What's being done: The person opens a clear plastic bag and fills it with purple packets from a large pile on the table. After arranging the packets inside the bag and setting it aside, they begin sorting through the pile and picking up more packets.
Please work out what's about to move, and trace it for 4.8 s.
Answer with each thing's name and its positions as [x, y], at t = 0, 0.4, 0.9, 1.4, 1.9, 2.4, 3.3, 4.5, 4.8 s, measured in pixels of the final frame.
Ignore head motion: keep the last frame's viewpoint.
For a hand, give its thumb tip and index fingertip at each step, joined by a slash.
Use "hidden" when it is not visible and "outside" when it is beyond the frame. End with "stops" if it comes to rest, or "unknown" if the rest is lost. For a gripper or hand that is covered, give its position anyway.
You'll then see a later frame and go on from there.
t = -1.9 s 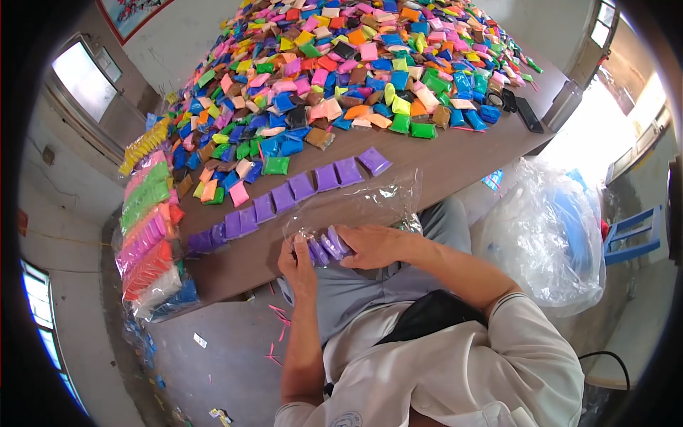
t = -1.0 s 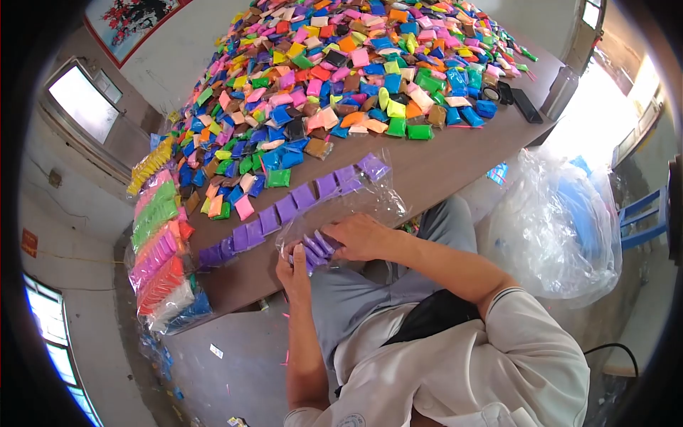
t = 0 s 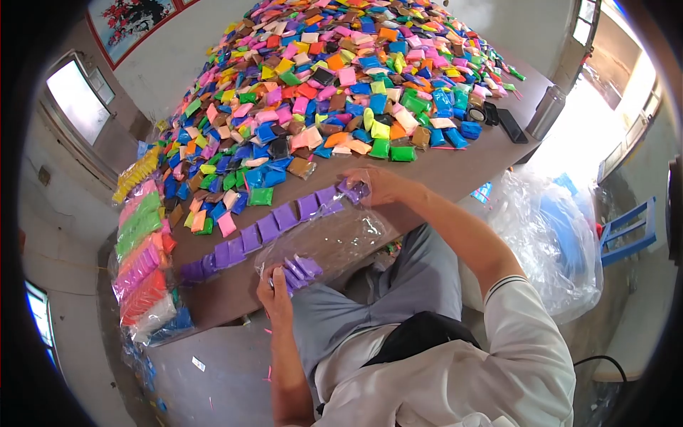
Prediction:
clear plastic bag: [326, 246] [318, 244] [319, 246] [323, 248] [324, 245] [323, 242] [319, 247] [316, 252] [310, 246]
purple packet: [353, 191] [347, 181] [328, 196] [334, 198] [331, 195] [350, 182] [314, 250] [319, 266] [314, 261]
purple packet: [330, 200] [330, 200] [330, 200] [327, 202] [327, 201] [348, 186] [315, 259] [311, 267] [305, 262]
left hand: [277, 270]/[281, 268] [276, 271]/[280, 267] [275, 271]/[280, 268] [276, 269]/[281, 267] [277, 269]/[282, 266] [277, 269]/[283, 267] [275, 274]/[283, 273] [267, 272]/[278, 272] [261, 266]/[273, 270]
right hand: [362, 204]/[351, 187] [349, 197]/[343, 176] [338, 218]/[320, 189] [343, 213]/[329, 189] [343, 207]/[323, 186] [351, 194]/[342, 175] [308, 259]/[320, 242] [309, 261]/[313, 259] [307, 258]/[310, 249]

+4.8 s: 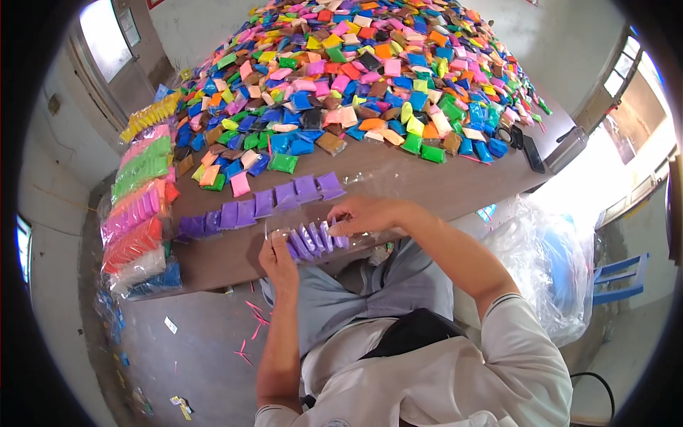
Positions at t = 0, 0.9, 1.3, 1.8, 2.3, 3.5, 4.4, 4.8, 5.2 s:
purple packet: [330, 186] [325, 184] [321, 177] [302, 186] [302, 196] [326, 193] [326, 190] [307, 195] [303, 202]
purple packet: [306, 189] [306, 189] [306, 189] [306, 189] [299, 202] [310, 198] [310, 198] [304, 198] [301, 205]
left hand: [276, 233]/[286, 240] [280, 241]/[290, 241] stops
right hand: [330, 233]/[330, 225] [335, 190]/[326, 176] [327, 186]/[319, 169] [297, 180]/[295, 179] [303, 214]/[297, 186] [329, 211]/[324, 179] [336, 202]/[333, 183] [316, 209]/[313, 186] [313, 212]/[303, 193]

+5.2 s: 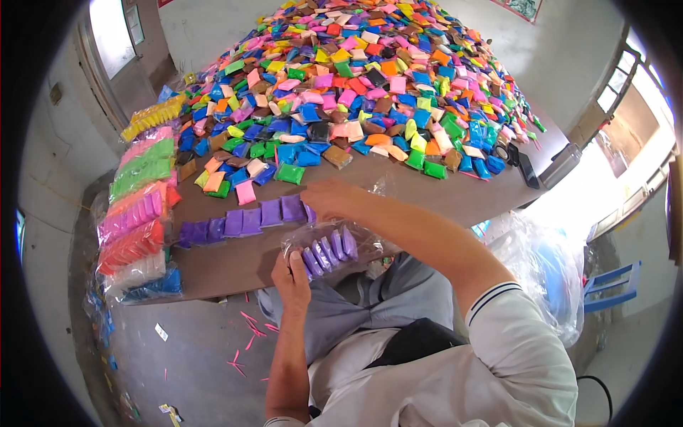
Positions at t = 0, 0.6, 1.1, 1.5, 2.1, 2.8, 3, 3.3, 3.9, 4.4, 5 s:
purple packet: [311, 212] [385, 177] [363, 218] [365, 237] [371, 242] [371, 236] [371, 236] [362, 243] [367, 239] [371, 235] hidden
purple packet: [308, 216] [382, 187] [357, 226] [358, 239] [360, 244] [361, 243] [361, 243] [350, 245] [356, 243] [361, 241] hidden
purple packet: [292, 208] [292, 208] [292, 208] [292, 208] [292, 208] [292, 208] [291, 207] [288, 212] [267, 213] [330, 157] [382, 208]
purple packet: [271, 212] [271, 212] [271, 212] [271, 212] [271, 212] [271, 212] [271, 212] [271, 212] [262, 219] [320, 166] [379, 213]
right hand: [320, 223]/[311, 204] [393, 189]/[368, 179] [361, 234]/[365, 228] [356, 227]/[380, 229] [366, 230]/[378, 231] [349, 182]/[350, 184] [297, 206]/[292, 192] [298, 221]/[291, 205] [276, 226]/[262, 202] [330, 181]/[321, 159] [382, 218]/[382, 209]

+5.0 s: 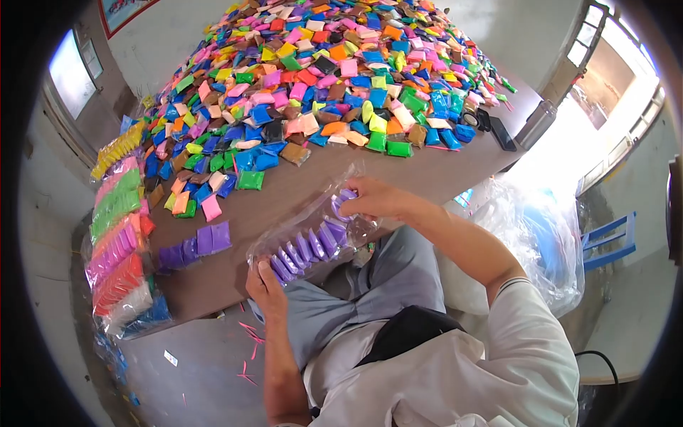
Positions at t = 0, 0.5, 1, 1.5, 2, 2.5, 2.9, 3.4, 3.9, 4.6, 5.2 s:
clear plastic bag: [309, 232] [309, 232] [310, 232] [312, 233] [312, 235] [309, 235] [310, 235] [309, 237] [313, 242] [308, 246] [316, 236]
purple packet: [346, 200] [341, 199] [346, 220] [354, 221] [356, 229] [355, 226] [355, 228] [354, 230] [356, 230] hidden hidden
purple packet: [340, 206] [336, 206] [339, 226] [348, 227] [349, 234] [345, 231] [345, 234] [343, 235] [343, 235] hidden hidden
purple packet: [221, 235] [221, 235] [221, 235] [221, 235] [221, 235] [221, 235] [221, 235] [221, 235] [221, 235] [217, 211] [365, 201]
right hand: [341, 212]/[342, 202] [335, 210]/[340, 207] [340, 211]/[359, 211] [353, 211]/[362, 210] [359, 218]/[365, 218] [366, 222]/[363, 217] [363, 223]/[361, 216] [363, 221]/[361, 215] [256, 198]/[252, 198] [227, 218]/[226, 204] [370, 205]/[374, 187]

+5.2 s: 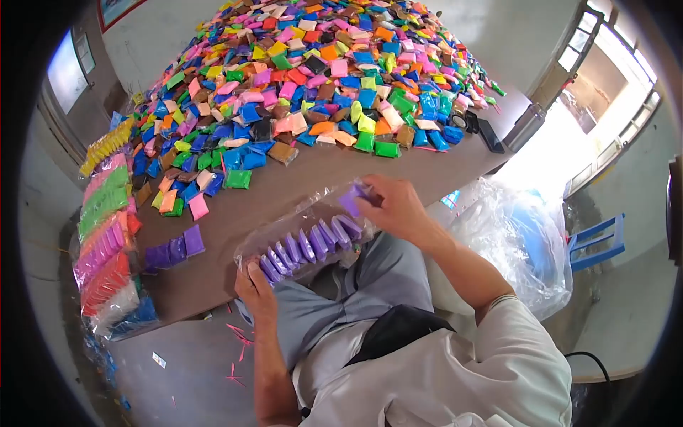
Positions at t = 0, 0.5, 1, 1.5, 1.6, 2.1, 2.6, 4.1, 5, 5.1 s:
clear plastic bag: [303, 235] [301, 235] [302, 236] [297, 245] [293, 253] [311, 230] [302, 237] stops
purple packet: [353, 200] [356, 220] [359, 223] [358, 223] [358, 223] [358, 224] [362, 224] hidden hidden hidden
purple packet: [193, 240] [193, 240] [193, 240] [193, 240] [193, 240] [187, 243] [337, 198] [312, 238] [314, 246] [315, 246]
right hand: [358, 204]/[363, 186] [361, 216]/[364, 215] [364, 217]/[372, 215] [208, 225]/[210, 219] [199, 241]/[197, 233] [189, 244]/[187, 238] [352, 192]/[343, 170] [307, 238]/[303, 219] [326, 251]/[320, 226] [340, 270]/[318, 227]

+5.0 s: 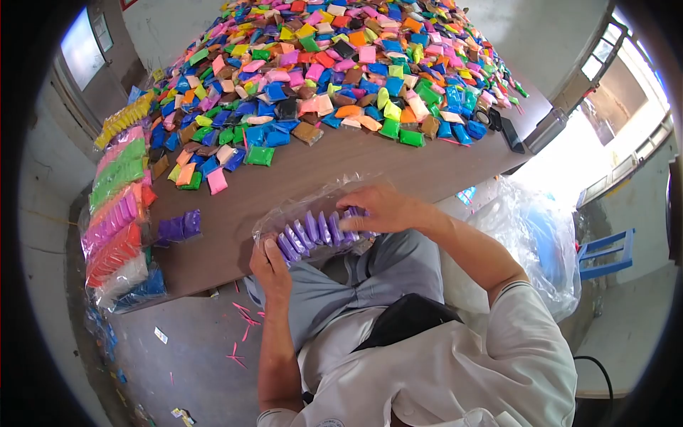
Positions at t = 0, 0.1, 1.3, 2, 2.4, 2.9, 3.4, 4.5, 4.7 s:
clear plastic bag: [318, 218] [319, 217] [322, 221] [321, 215] [324, 217] [323, 221] [336, 218] [312, 206] [311, 205]
left hand: [268, 242]/[276, 237] [268, 242]/[276, 238] [269, 242]/[277, 238] [265, 230]/[274, 235] [255, 204]/[257, 216] [250, 208]/[258, 217] [291, 211]/[285, 211] [280, 209]/[273, 214] [278, 209]/[272, 213]
right hand: [348, 232]/[342, 206] [360, 252]/[341, 207] [380, 244]/[356, 206] [331, 250]/[301, 215] [319, 233]/[298, 205] [313, 247]/[289, 221] [310, 240]/[298, 222] [329, 228]/[312, 198] [320, 225]/[301, 194]

